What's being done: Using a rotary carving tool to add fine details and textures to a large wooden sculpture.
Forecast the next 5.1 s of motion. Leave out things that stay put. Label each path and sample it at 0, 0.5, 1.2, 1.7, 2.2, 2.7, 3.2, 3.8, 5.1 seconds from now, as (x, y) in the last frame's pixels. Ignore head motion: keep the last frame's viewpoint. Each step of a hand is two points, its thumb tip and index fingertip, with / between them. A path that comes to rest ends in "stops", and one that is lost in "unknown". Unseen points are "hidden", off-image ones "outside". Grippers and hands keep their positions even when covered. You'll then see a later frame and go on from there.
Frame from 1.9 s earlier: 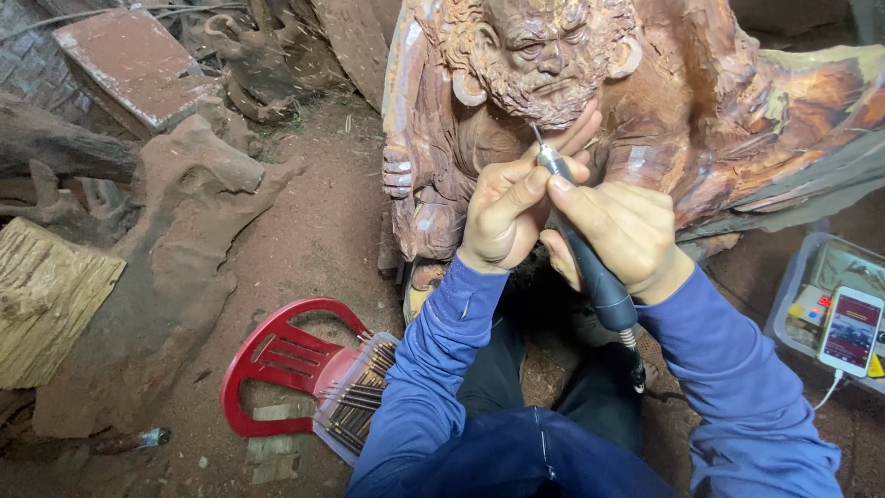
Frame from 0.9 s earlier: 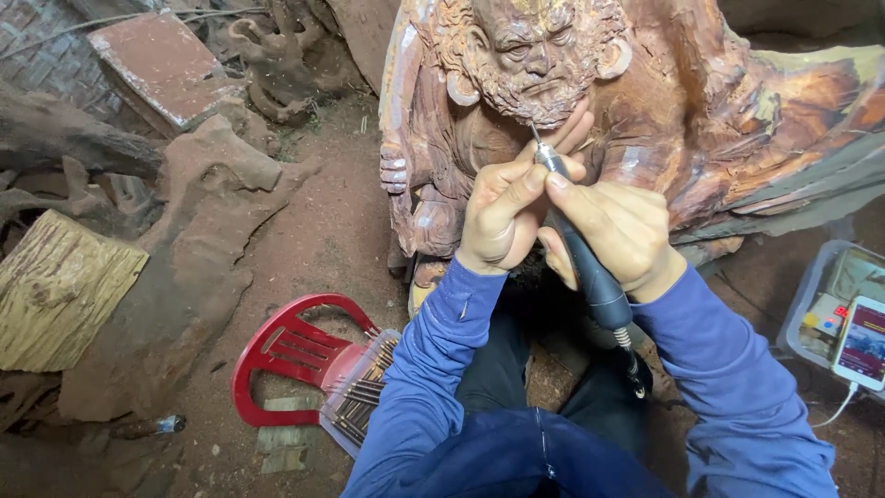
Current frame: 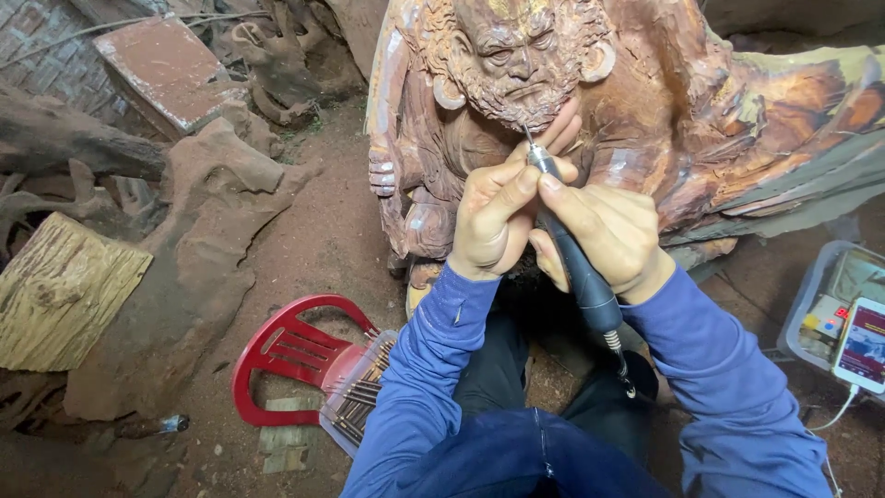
left hand: (534, 172)/(574, 166) (534, 169)/(574, 163) (540, 168)/(580, 162) (548, 173)/(584, 172) (538, 178)/(574, 172) (530, 176)/(566, 166) (526, 181)/(562, 171) (512, 164)/(556, 159) (537, 178)/(577, 174)
right hand: (536, 228)/(535, 182) (536, 224)/(535, 178) (543, 229)/(542, 179) (555, 232)/(562, 181) (545, 235)/(550, 183) (534, 233)/(538, 181) (534, 235)/(537, 184) (518, 232)/(513, 176) (539, 239)/(540, 189)

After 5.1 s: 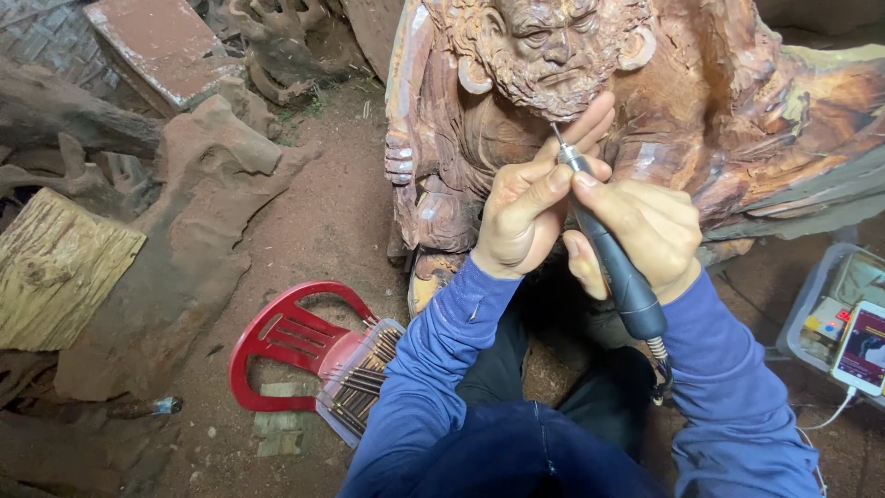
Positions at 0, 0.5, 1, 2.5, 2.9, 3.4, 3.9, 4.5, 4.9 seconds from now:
dark rotary carving tool: (613, 253) (610, 249) (622, 253) (643, 242) (651, 244) (654, 245) (656, 245) (660, 247) (697, 233)
left hand: (568, 169)/(611, 167) (563, 170)/(604, 165) (580, 172)/(618, 169) (576, 165)/(612, 161) (588, 163)/(625, 151) (590, 164)/(626, 160) (592, 166)/(627, 160) (611, 164)/(642, 158) (627, 149)/(660, 136)
right hand: (568, 234)/(571, 181) (570, 232)/(572, 178) (587, 233)/(594, 179) (593, 229)/(598, 170) (606, 228)/(611, 171) (607, 230)/(611, 172) (608, 232)/(611, 174) (619, 233)/(632, 169) (641, 225)/(650, 153)

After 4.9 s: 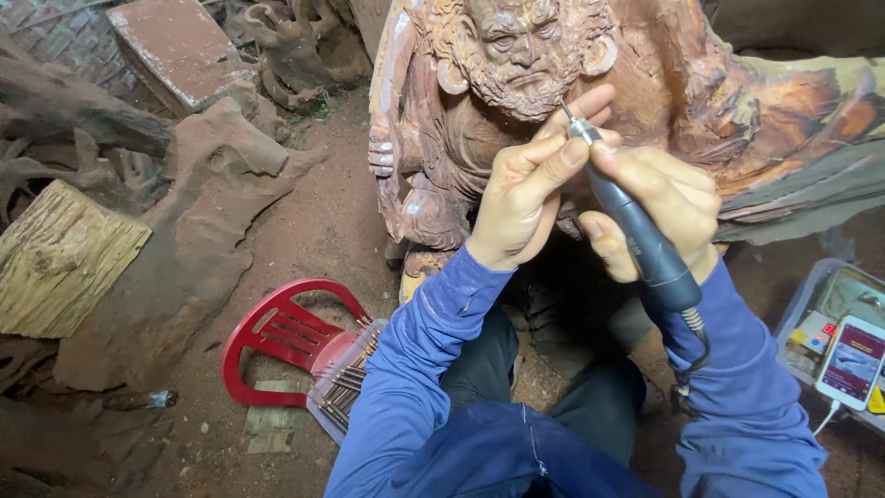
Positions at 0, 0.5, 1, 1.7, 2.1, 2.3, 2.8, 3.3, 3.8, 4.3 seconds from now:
dark rotary carving tool: (642, 227) (635, 225) (596, 225) (593, 236) (591, 233) (591, 237) (588, 243) (591, 235) (594, 236) (595, 227)
left hand: (581, 148)/(614, 138) (579, 144)/(612, 136) (568, 145)/(602, 146) (562, 156)/(596, 156) (562, 154)/(596, 154) (560, 158)/(595, 154) (552, 169)/(589, 164) (560, 159)/(594, 159) (560, 159)/(596, 159) (569, 148)/(603, 148)
right hand: (589, 217)/(599, 151) (589, 205)/(594, 145) (564, 206)/(583, 150) (561, 216)/(574, 163) (558, 215)/(576, 161) (559, 216)/(573, 162) (558, 223)/(566, 173) (564, 216)/(575, 163) (564, 215)/(576, 163) (566, 206)/(582, 155)

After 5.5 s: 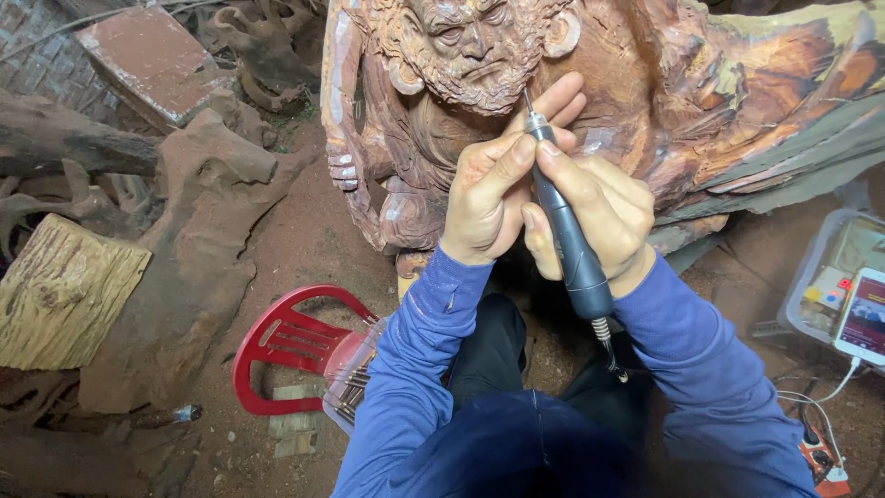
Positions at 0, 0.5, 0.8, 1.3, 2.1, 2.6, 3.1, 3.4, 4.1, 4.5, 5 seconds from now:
dark rotary carving tool: (570, 228) (567, 225) (567, 224) (565, 232) (567, 241) (570, 236) (568, 235) (567, 230) (569, 225) (575, 216) (588, 221)
left hand: (531, 144)/(572, 139) (534, 139)/(574, 136) (534, 141)/(572, 136) (524, 151)/(563, 145) (523, 164)/(563, 156) (525, 156)/(564, 148) (527, 155)/(565, 148) (528, 149)/(569, 142) (535, 139)/(575, 140) (541, 131)/(579, 128) (549, 132)/(587, 133)
right hand: (536, 207)/(545, 150) (533, 204)/(549, 145) (532, 205)/(547, 146) (531, 209)/(537, 155) (534, 221)/(536, 166) (536, 213)/(539, 158) (535, 211)/(541, 157) (534, 209)/(543, 153) (534, 203)/(551, 146) (540, 193)/(556, 134) (564, 188)/(575, 127)

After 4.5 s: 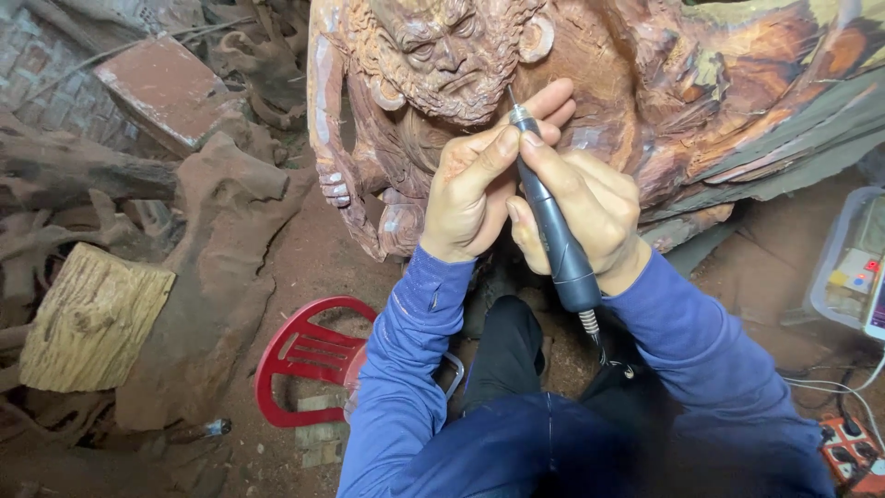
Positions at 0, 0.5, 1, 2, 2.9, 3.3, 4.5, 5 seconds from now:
dark rotary carving tool: (556, 220) (569, 224) (571, 213) (558, 203) (562, 199) (565, 197) (563, 215) (559, 218)
left hand: (516, 138)/(554, 132) (526, 138)/(565, 136) (527, 125)/(568, 125) (530, 107)/(570, 113) (531, 103)/(571, 105) (530, 95)/(570, 95) (523, 122)/(559, 119) (521, 129)/(559, 128)
right hand: (518, 199)/(529, 141) (539, 193)/(544, 133) (541, 184)/(547, 118) (515, 170)/(532, 101) (515, 168)/(537, 96) (518, 173)/(544, 102) (512, 188)/(523, 123) (508, 190)/(518, 127)

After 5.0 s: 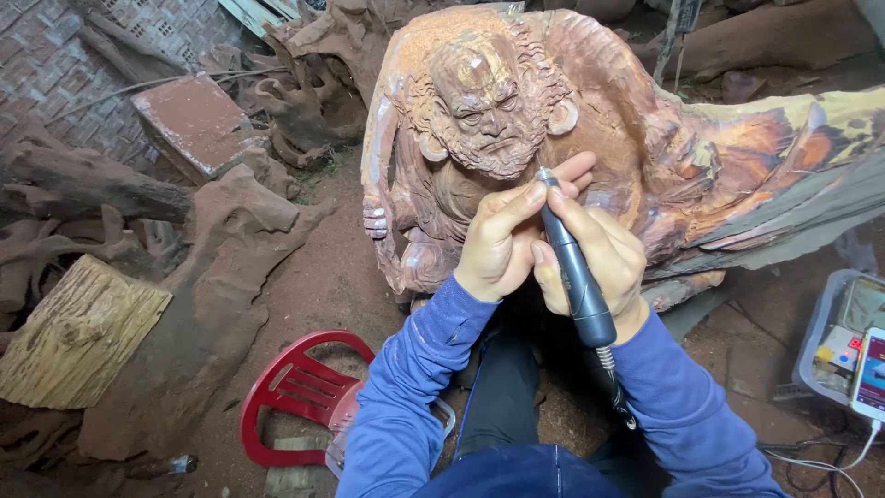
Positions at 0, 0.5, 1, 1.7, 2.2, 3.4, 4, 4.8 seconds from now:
left hand: (542, 189)/(575, 191) (541, 191)/(574, 194) (542, 193)/(574, 194) (539, 196)/(572, 200) (537, 196)/(572, 198) (536, 200)/(572, 203) (537, 203)/(571, 206) (534, 208)/(571, 210)
right hand: (534, 237)/(546, 187) (533, 241)/(547, 192) (535, 242)/(546, 192) (534, 245)/(543, 198) (533, 244)/(542, 194) (531, 252)/(538, 205) (533, 254)/(539, 208) (533, 260)/(537, 213)

